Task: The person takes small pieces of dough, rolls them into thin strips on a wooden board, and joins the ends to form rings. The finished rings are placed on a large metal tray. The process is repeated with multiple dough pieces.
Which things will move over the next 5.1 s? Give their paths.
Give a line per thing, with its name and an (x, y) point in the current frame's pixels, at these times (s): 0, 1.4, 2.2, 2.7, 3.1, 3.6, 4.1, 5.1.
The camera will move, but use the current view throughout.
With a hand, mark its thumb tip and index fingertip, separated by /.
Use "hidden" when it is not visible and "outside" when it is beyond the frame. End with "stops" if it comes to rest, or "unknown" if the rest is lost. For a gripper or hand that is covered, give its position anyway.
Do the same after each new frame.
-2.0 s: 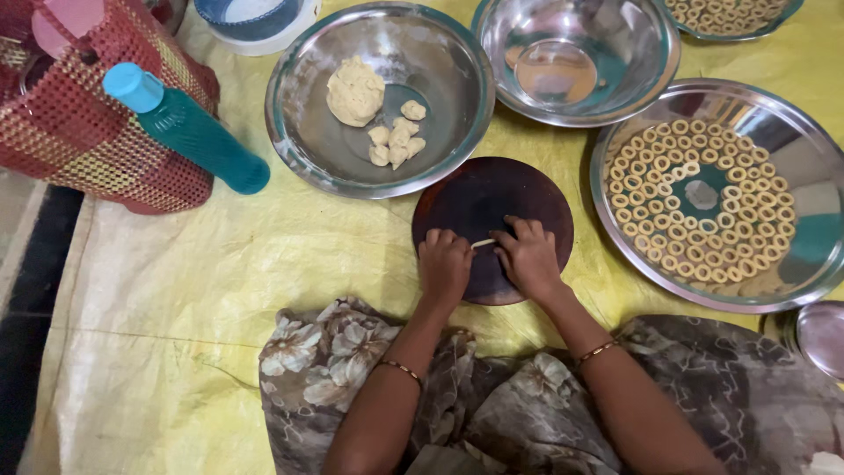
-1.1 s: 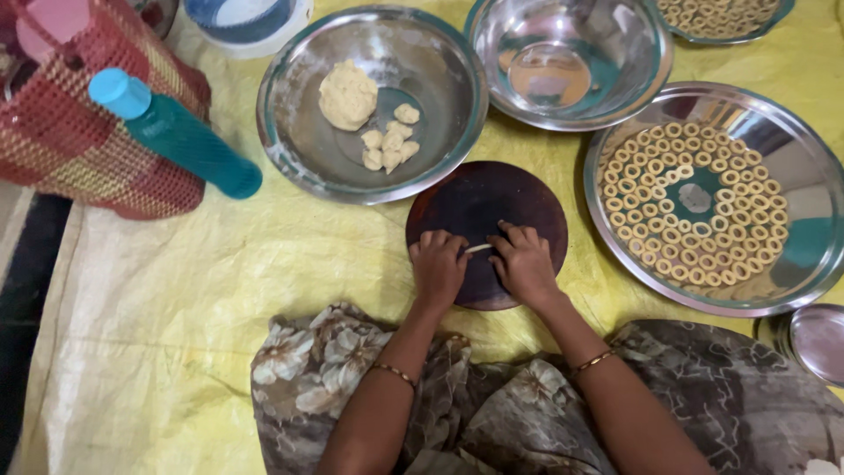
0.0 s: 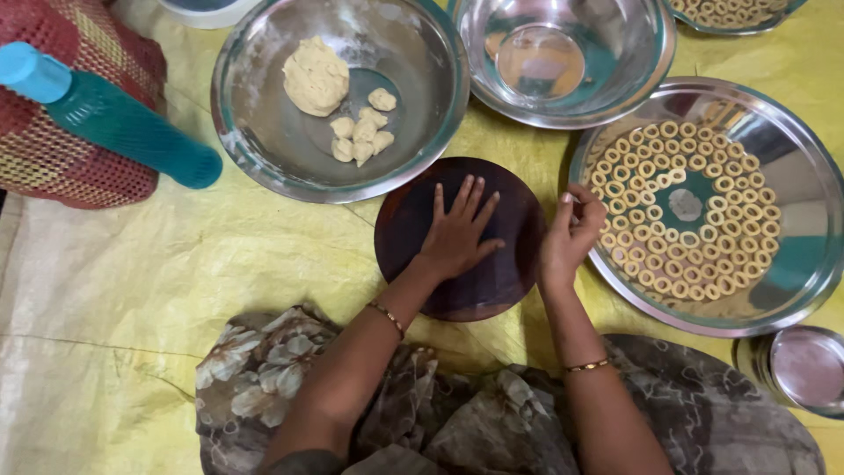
thin strip of pale dough: hidden hidden hidden (475, 232) (469, 238) (430, 260) (445, 270) (465, 261)
left hand: (503, 243)/(496, 193) (513, 258)/(509, 204) (513, 239)/(504, 187) (477, 237)/(470, 213) (463, 242)/(463, 237) (420, 257)/(426, 241) (434, 262)/(440, 256) (444, 264)/(454, 260)
right hand: (567, 197)/(571, 187) (566, 196)/(570, 186) (566, 194)/(577, 183) (557, 198)/(568, 183) (516, 219)/(513, 215) (455, 291)/(454, 274) (462, 286)/(462, 280) (483, 256)/(487, 244)

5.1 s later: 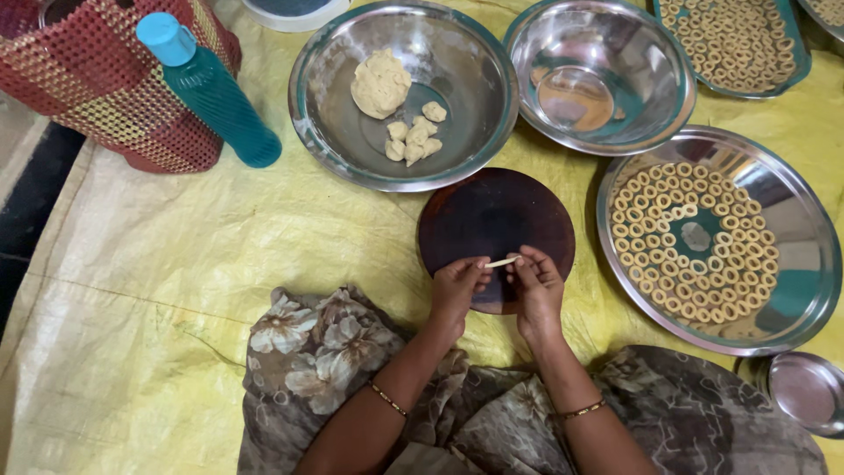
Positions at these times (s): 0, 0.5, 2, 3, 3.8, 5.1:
thin strip of pale dough: (500, 263) (495, 267) (493, 267) (492, 263) (490, 265) (480, 262)
left hand: (481, 263)/(488, 262) (481, 264)/(486, 256) (492, 259)/(496, 261) (489, 262)/(489, 260) (486, 258)/(481, 248) (469, 263)/(467, 242)
right hand: (519, 259)/(521, 249) (516, 259)/(518, 255) (499, 269)/(503, 252) (499, 274)/(504, 250) (502, 267)/(502, 263) (518, 272)/(518, 257)

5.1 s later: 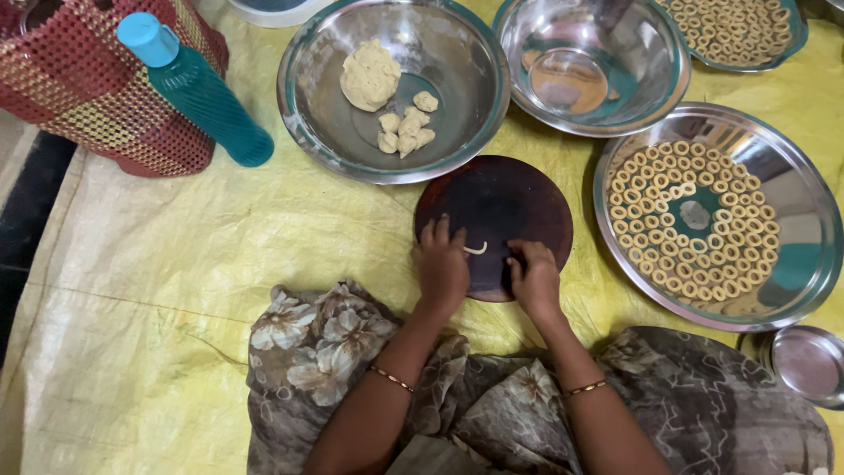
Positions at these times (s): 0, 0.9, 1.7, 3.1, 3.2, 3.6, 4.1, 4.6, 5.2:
thin strip of pale dough: (475, 251) (496, 245) (487, 254) (473, 250) (472, 249) (484, 244) (494, 241) (486, 241) hidden
left hand: (464, 252)/(461, 231) (488, 240)/(494, 245) (488, 248)/(488, 255) (478, 232)/(485, 247) (473, 230)/(485, 247) (486, 244)/(484, 246) (487, 239)/(484, 217) (448, 217)/(445, 209) (443, 210)/(448, 207)
right hand: (513, 259)/(512, 244) (504, 249)/(500, 230) (496, 256)/(490, 245) (509, 244)/(510, 228) (509, 244)/(510, 228) (509, 245)/(509, 230) (528, 234)/(531, 219) (494, 233)/(514, 205) (460, 246)/(478, 205)

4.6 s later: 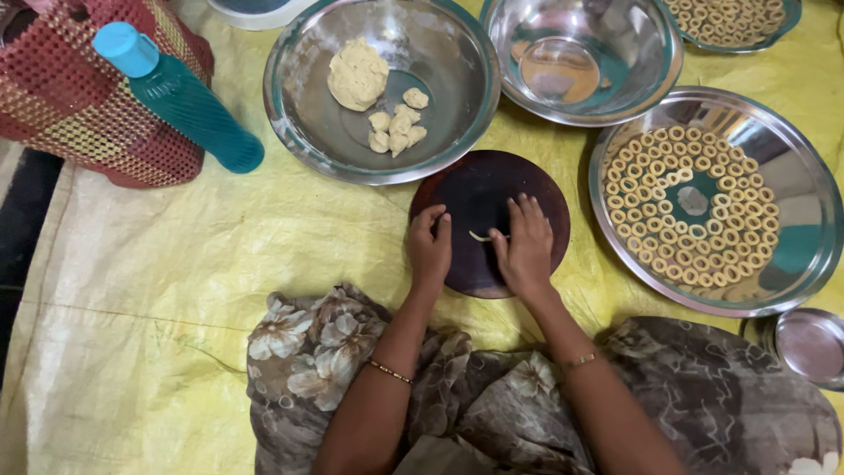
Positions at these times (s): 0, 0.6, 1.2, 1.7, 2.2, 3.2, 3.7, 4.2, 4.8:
thin strip of pale dough: (485, 239) hidden hidden hidden (492, 253) (497, 257) stops
left hand: (445, 216)/(442, 207) (440, 209)/(445, 205) (448, 206)/(449, 202) (453, 208)/(453, 203) (468, 227)/(465, 220) (491, 256)/(495, 262) (485, 263)/(488, 253) (481, 256)/(487, 249) (491, 249)/(493, 245)
right hand: (493, 230)/(513, 201) (460, 244)/(476, 201) (457, 262)/(475, 220) (468, 200)/(492, 166) (548, 236)/(564, 206) (512, 251)/(502, 246) (522, 249)/(512, 246) (515, 248)/(504, 244) (511, 244)/(509, 238)

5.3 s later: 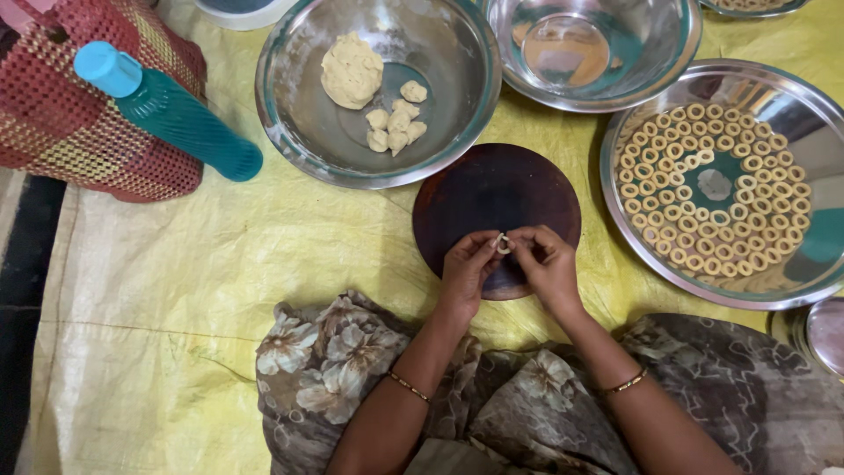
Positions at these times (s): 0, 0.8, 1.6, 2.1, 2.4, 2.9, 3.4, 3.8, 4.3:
left hand: (494, 241)/(496, 235) (505, 245)/(506, 246) (494, 236)/(500, 239) (498, 250)/(497, 245) (496, 251)/(495, 254) (491, 237)/(496, 243) (496, 243)/(500, 247) (500, 247)/(500, 247) (490, 239)/(493, 241)
right hand: (513, 244)/(510, 237) (508, 249)/(515, 234) (506, 253)/(509, 226) (506, 250)/(510, 225) (510, 247)/(512, 225) (522, 238)/(519, 222) (510, 246)/(505, 236) (512, 243)/(505, 230) (517, 237)/(513, 221)

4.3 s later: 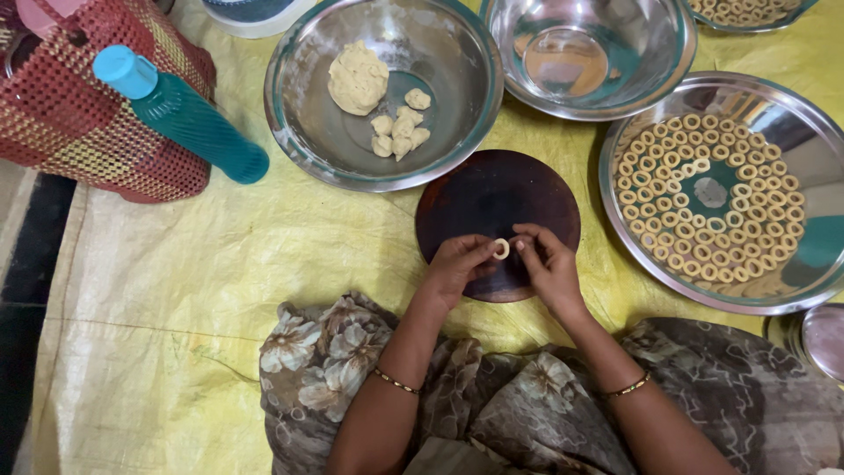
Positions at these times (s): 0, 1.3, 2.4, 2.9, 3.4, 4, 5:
left hand: (493, 245)/(495, 248) (478, 228)/(499, 236) (502, 247)/(503, 246) (498, 245)/(502, 245) (496, 250)/(502, 249) (492, 244)/(495, 248) (489, 240)/(494, 247)
right hand: (519, 244)/(516, 229) (515, 246)/(513, 235) (515, 245)/(508, 241) (513, 248)/(508, 232) (510, 251)/(502, 243) (513, 257)/(497, 241) (508, 254)/(507, 227)

